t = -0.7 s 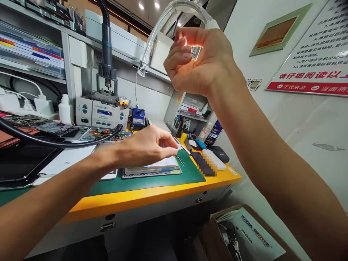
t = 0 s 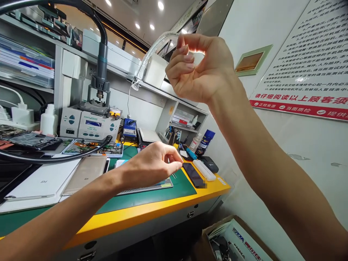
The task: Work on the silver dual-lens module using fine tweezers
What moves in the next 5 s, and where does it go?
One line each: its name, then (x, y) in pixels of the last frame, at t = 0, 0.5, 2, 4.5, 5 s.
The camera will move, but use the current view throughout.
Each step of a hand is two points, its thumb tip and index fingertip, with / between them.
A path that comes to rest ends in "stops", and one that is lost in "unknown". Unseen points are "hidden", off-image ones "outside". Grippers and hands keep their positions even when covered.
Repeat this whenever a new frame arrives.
left hand: (184, 164)/(183, 171) (181, 163)/(179, 168) (164, 150)/(163, 147) (108, 212)/(109, 228) unknown
right hand: (183, 39)/(186, 35) (180, 33)/(179, 36) (148, 103)/(135, 84) (157, 128)/(159, 126) (145, 132)/(147, 131)

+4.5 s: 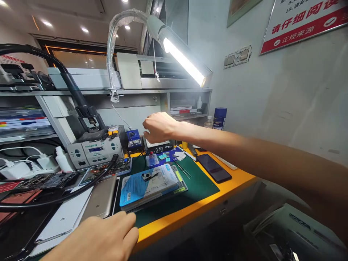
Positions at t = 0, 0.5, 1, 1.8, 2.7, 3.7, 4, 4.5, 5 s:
silver dual-lens camera module: (147, 176) (147, 176) (147, 176) (147, 176) (147, 176) (146, 174) (145, 173) (145, 164) (147, 164)
right hand: (146, 135)/(149, 131) (131, 146)/(135, 143) (104, 145)/(110, 148) (125, 131)/(126, 135) unknown

